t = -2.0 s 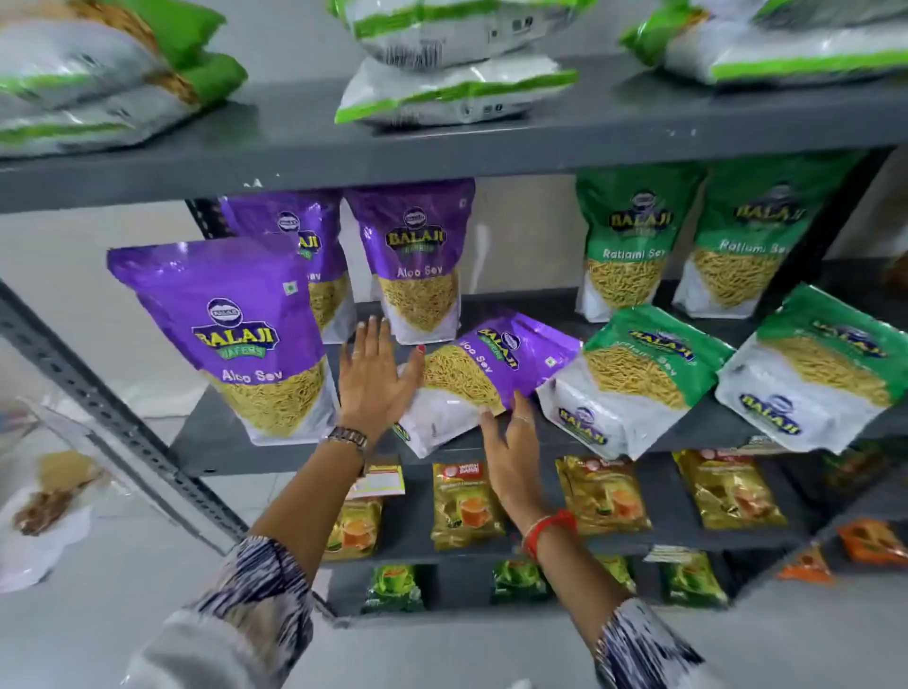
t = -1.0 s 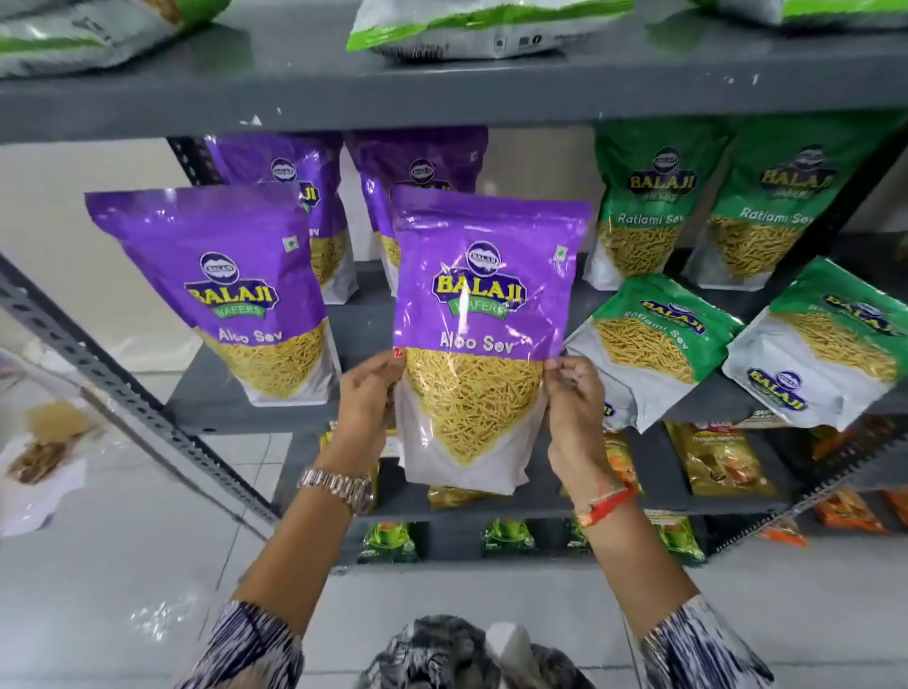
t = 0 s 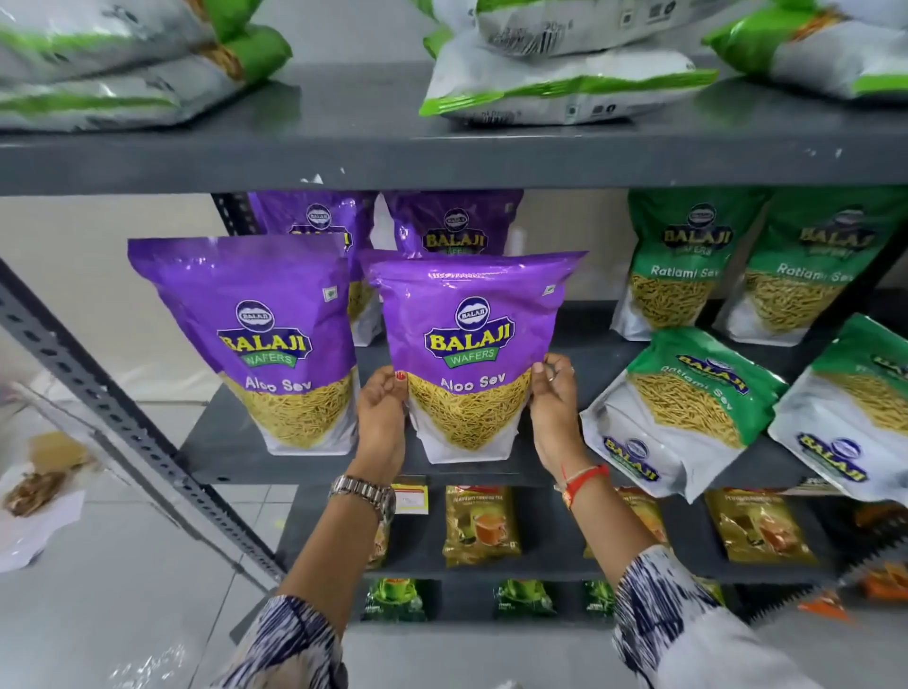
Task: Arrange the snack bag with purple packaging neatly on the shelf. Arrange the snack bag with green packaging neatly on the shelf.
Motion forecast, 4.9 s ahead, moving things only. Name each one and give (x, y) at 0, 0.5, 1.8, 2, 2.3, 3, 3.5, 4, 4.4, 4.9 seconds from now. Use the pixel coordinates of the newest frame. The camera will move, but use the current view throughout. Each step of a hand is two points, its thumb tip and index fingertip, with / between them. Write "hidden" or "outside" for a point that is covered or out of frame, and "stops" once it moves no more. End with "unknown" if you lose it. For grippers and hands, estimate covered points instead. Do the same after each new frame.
green Ratlami Sev snack bag: (684, 405) (684, 405) (698, 409) (725, 402) (764, 419) (710, 358) (724, 349) stops
green Ratlami Sev snack bag: (858, 408) (858, 408) (858, 408) (858, 408) (858, 408) (858, 408) (858, 408) (864, 412) (858, 417) outside
left hand: (400, 380)/(406, 372) (402, 398)/(383, 374) (624, 412)/(633, 419) (631, 424)/(647, 426) (646, 448)/(664, 448) (631, 378)/(624, 361) (662, 378)/(678, 400) (853, 376)/(845, 384) (831, 387)/(818, 392) (838, 449)/(869, 456)
right hand: (538, 364)/(531, 362) (551, 377)/(557, 359) (749, 447)/(741, 441) (793, 440)/(789, 432) (842, 461)/(842, 451) (777, 373)/(777, 364) (848, 382)/(844, 363) outside outside outside

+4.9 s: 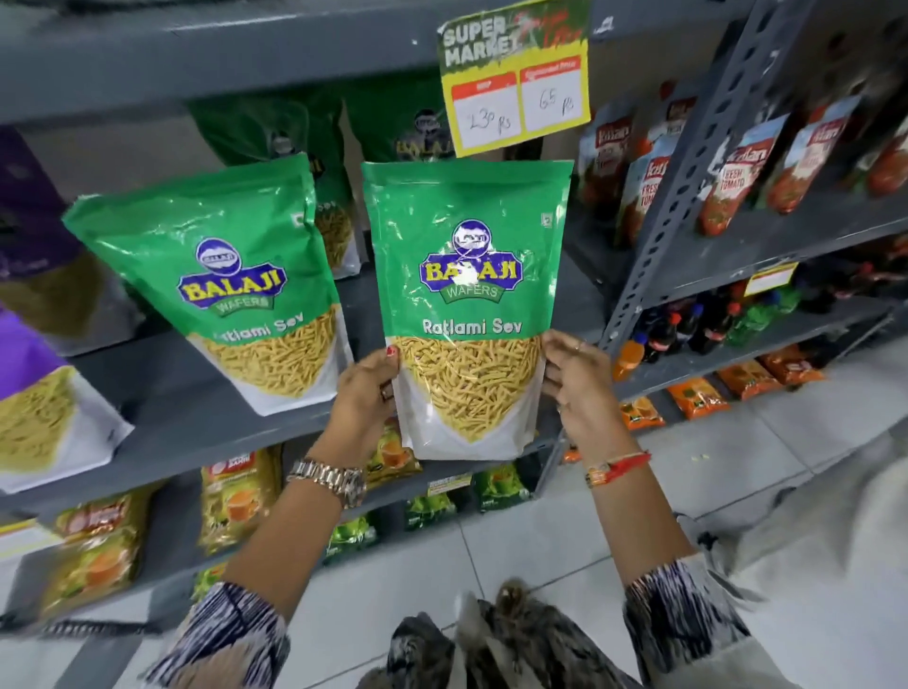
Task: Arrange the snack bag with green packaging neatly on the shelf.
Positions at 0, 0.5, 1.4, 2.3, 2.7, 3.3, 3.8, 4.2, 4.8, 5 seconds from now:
green Ratlami Sev snack bag: (244, 301) (244, 301) (244, 301) (244, 301) (243, 301) (294, 276) (286, 279) stops
green Ratlami Sev snack bag: (470, 313) (466, 268) (479, 253) (484, 244) (484, 244) (484, 244) (484, 244) (484, 248) (462, 248) (460, 250)
left hand: (396, 365)/(403, 368) (399, 320)/(408, 312) (427, 277)/(439, 274) (321, 390)/(331, 382) (187, 335)/(186, 336) (269, 320)/(267, 310) (260, 359)/(262, 348) (433, 304)/(400, 287) (425, 291)/(388, 278) (421, 292)/(382, 282)
right hand: (543, 344)/(534, 333) (535, 291)/(523, 283) (531, 265)/(517, 260) (459, 354)/(456, 346) (316, 330)/(340, 311) (333, 302)/(374, 300) (414, 325)/(414, 319) (498, 282)/(517, 271) (466, 288)/(485, 273) (465, 291)/(484, 273)

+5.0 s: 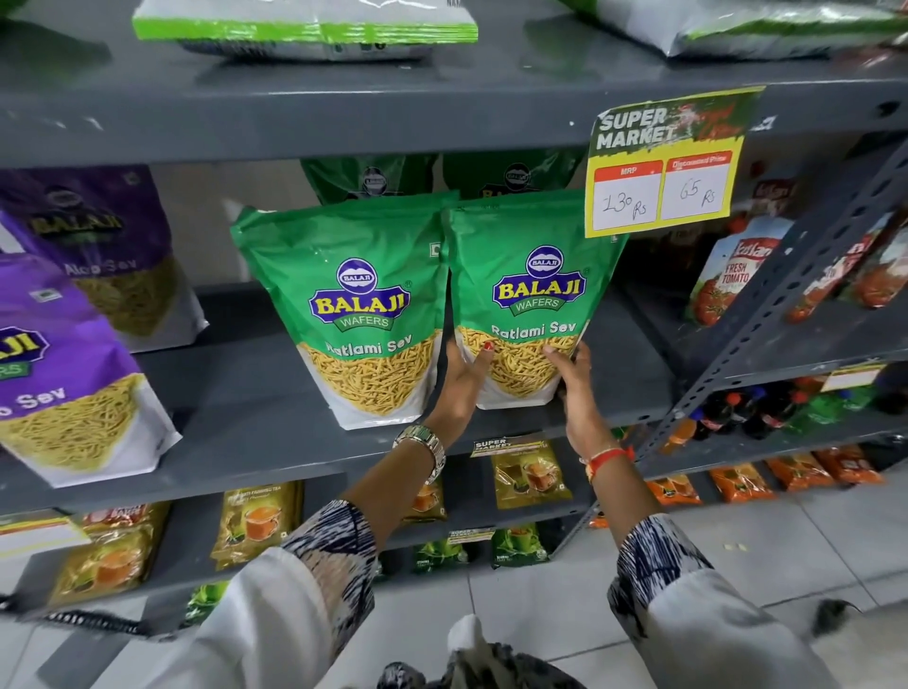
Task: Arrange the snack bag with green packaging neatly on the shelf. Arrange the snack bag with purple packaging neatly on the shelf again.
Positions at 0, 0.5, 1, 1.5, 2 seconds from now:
left hand: (493, 346)/(451, 327) (436, 393)/(440, 377) (39, 479)/(46, 460) outside outside/(0, 392)
right hand: (539, 352)/(555, 333) (549, 388)/(573, 373) (233, 473)/(246, 444) (37, 417)/(135, 377) (58, 407)/(130, 374)

